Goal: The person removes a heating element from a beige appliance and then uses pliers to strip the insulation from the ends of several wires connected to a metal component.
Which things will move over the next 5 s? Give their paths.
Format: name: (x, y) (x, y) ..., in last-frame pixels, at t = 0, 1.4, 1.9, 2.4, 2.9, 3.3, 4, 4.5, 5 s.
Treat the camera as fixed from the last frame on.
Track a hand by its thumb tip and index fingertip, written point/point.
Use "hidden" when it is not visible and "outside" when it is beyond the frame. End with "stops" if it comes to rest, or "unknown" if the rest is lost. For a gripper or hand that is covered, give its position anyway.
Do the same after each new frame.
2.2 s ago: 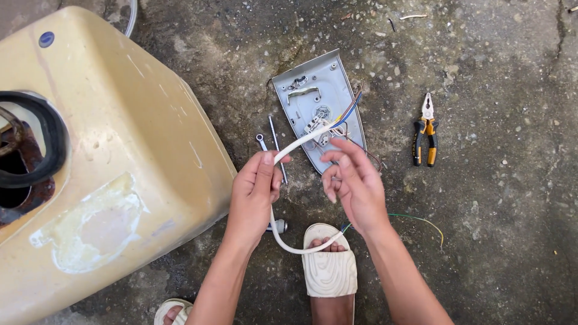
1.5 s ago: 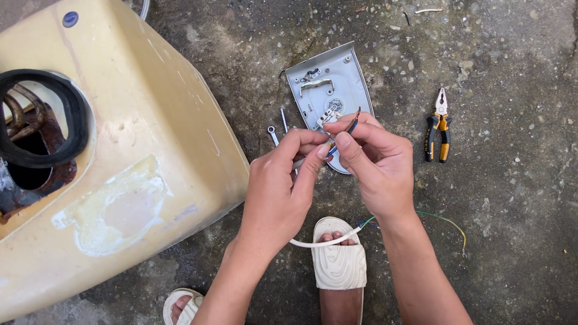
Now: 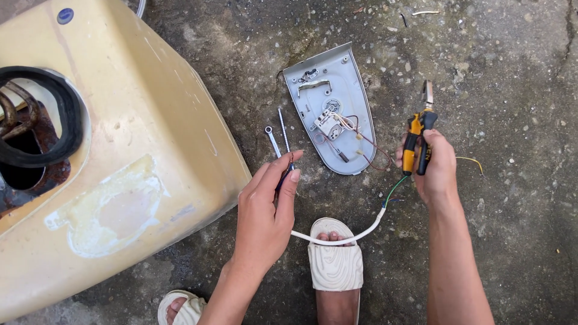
white three-core electrical cable: (300, 235) (272, 233) (274, 225) (287, 226) (293, 217) (291, 218) (298, 215) (301, 213) (309, 213)
yellow and black pliers: (422, 126) (339, 172) (340, 182) (340, 179) (347, 147) (347, 146) (359, 153) (341, 152) (352, 148)
left hand: (291, 174)/(301, 153) (279, 165)/(285, 163) (284, 176)/(285, 146) (291, 176)/(295, 165) (291, 166)/(302, 162) (288, 171)/(298, 167) (297, 173)/(300, 168) (298, 174)/(295, 165) (302, 173)/(305, 154)
right hand: (425, 131)/(407, 133) (330, 191)/(323, 164) (333, 203)/(323, 180) (331, 193)/(322, 175) (306, 171)/(323, 144) (308, 171)/(320, 145) (315, 174)/(332, 151) (310, 179)/(315, 156) (312, 169)/(321, 145)

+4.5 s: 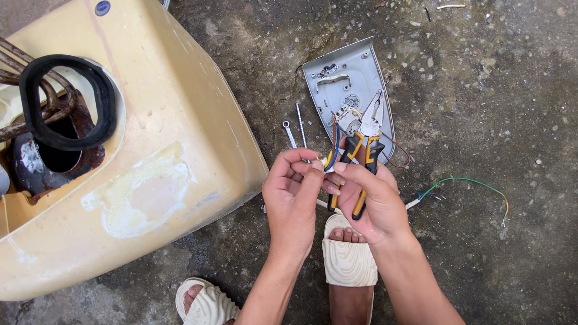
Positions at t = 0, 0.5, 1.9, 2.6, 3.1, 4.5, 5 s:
white three-core electrical cable: (322, 203) (331, 203) (317, 192) (321, 196) (326, 196) (316, 150) (333, 178)
yellow and black pliers: (365, 143) (377, 139) (370, 181) (380, 189) (376, 178) (331, 197) (328, 205)
left hand: (320, 165)/(317, 155) (325, 163)/(328, 144) (320, 147)/(323, 145) (341, 146)/(343, 151) (344, 146)/(336, 146) (309, 121)/(320, 129) (306, 126)/(316, 130)
right hand: (332, 169)/(336, 147) (334, 160)/(344, 136) (364, 198)/(348, 191) (373, 212)/(368, 203) (362, 194)/(367, 178) (317, 208)/(325, 222) (317, 215)/(323, 221)

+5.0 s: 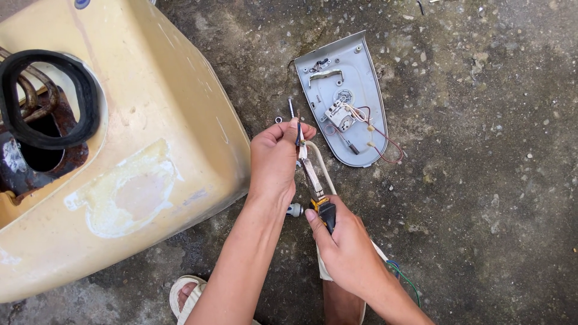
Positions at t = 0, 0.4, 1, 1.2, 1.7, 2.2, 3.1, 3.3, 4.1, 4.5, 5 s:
white three-core electrical cable: (325, 173) (337, 159) (348, 155) (348, 146) (364, 188) (352, 192) (347, 192) (346, 184) (356, 185) (355, 184) (347, 188)
yellow and black pliers: (320, 200) (335, 187) (363, 181) (368, 161) (380, 115) (380, 113) (377, 108) (374, 116) (367, 153) (371, 146) (359, 151)
left hand: (297, 121)/(307, 125) (304, 141)/(312, 133) (300, 136)/(307, 134) (312, 140)/(319, 137) (331, 151)/(329, 144) (326, 147)/(318, 144) (318, 155)/(312, 147) (313, 146)/(314, 142) (337, 141)/(330, 131) (344, 141)/(319, 133) (335, 136)/(331, 136)
right hand: (309, 211)/(315, 216) (322, 198)/(314, 207) (352, 193)/(340, 179) (357, 172)/(360, 164) (347, 134)/(361, 126) (342, 129)/(348, 115) (335, 138)/(347, 128) (353, 134)/(343, 126) (367, 174)/(375, 175) (384, 168)/(393, 168) (353, 171)/(363, 191)

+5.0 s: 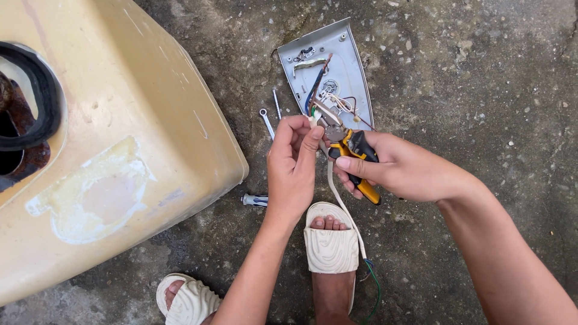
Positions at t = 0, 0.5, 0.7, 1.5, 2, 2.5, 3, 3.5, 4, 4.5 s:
white three-core electrical cable: (331, 182) (308, 195) (303, 196) (290, 193) (294, 192) (294, 188) (290, 191) (285, 189) (291, 189) (293, 183)
yellow and black pliers: (343, 144) (341, 150) (343, 150) (334, 148) (335, 135) (325, 132) (323, 135) (322, 136) (366, 97) (442, 94)
left hand: (318, 129)/(314, 129) (316, 136)/(313, 143) (320, 140)/(315, 145) (313, 132)/(306, 138) (320, 120)/(314, 126) (300, 108)/(310, 120) (301, 114)/(309, 128) (297, 117)/(305, 132) (268, 113)/(286, 121) (286, 119)/(290, 113)
right hand: (337, 164)/(347, 185) (334, 172)/(326, 180) (335, 173)/(327, 181) (325, 169)/(334, 188) (309, 163)/(326, 165) (308, 144)/(300, 164) (306, 144)/(304, 158) (298, 154)/(314, 171) (347, 99)/(340, 111) (422, 104)/(423, 96)

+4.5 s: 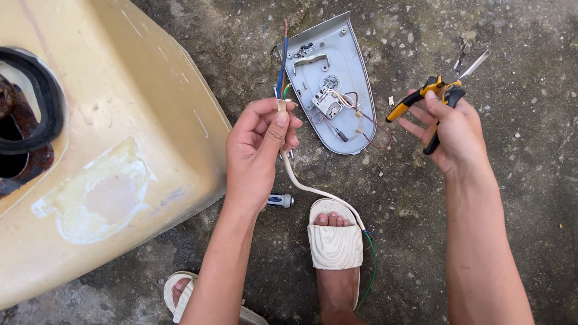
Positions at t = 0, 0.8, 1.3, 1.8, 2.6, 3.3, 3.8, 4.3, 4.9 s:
white three-core electrical cable: (294, 182) (308, 181) (310, 178) (328, 160) (308, 161) (296, 171) (295, 173) stops
yellow and black pliers: (444, 88) (369, 104) (365, 71) (339, 57) (356, 60) (372, 71) (343, 107) (331, 115) (325, 118)
left hand: (286, 118)/(289, 112) (324, 134)/(314, 134) (322, 114)/(308, 105) (282, 66)/(295, 68) (296, 95)/(300, 84) (306, 117)/(305, 108) (303, 93)/(303, 84) (307, 102)/(313, 95) (302, 105)/(306, 95)
right hand: (425, 99)/(425, 91) (343, 117)/(343, 103) (327, 94)/(341, 73) (303, 72)/(320, 59) (318, 85)/(334, 61) (333, 97)/(348, 72) (333, 121)/(326, 110) (321, 133)/(314, 117) (315, 135)/(313, 134)

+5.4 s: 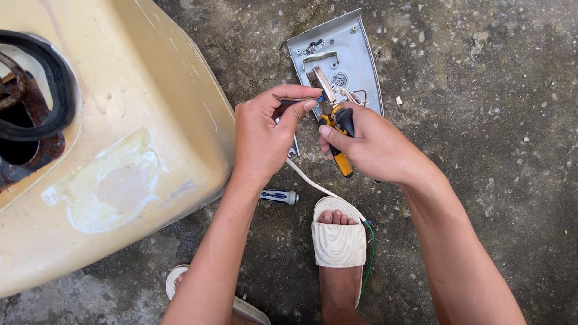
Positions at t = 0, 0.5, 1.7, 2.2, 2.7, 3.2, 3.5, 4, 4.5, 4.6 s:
white three-core electrical cable: (294, 167) (290, 166) (289, 166) (292, 164) (303, 165) (306, 158) (313, 162) (318, 180) (311, 164) (312, 168)
yellow and black pliers: (332, 115) (331, 116) (333, 122) (366, 102) (449, 100) (455, 149) (436, 129) (404, 73) (403, 70) (406, 69)
left hand: (307, 102)/(316, 93) (311, 97)/(315, 90) (307, 96)/(311, 92) (311, 93)/(316, 87) (315, 100)/(319, 94) (324, 102)/(323, 87) (344, 110)/(334, 98) (345, 113)/(341, 106) (330, 108)/(343, 105) (331, 109)/(347, 111)
right hand: (320, 130)/(322, 136) (312, 129)/(325, 122) (310, 141)/(320, 140) (343, 102)/(339, 110) (440, 103)/(447, 86) (440, 140)/(441, 143) (409, 130)/(419, 122) (357, 84)/(381, 64) (363, 77)/(383, 60) (362, 78)/(383, 58)

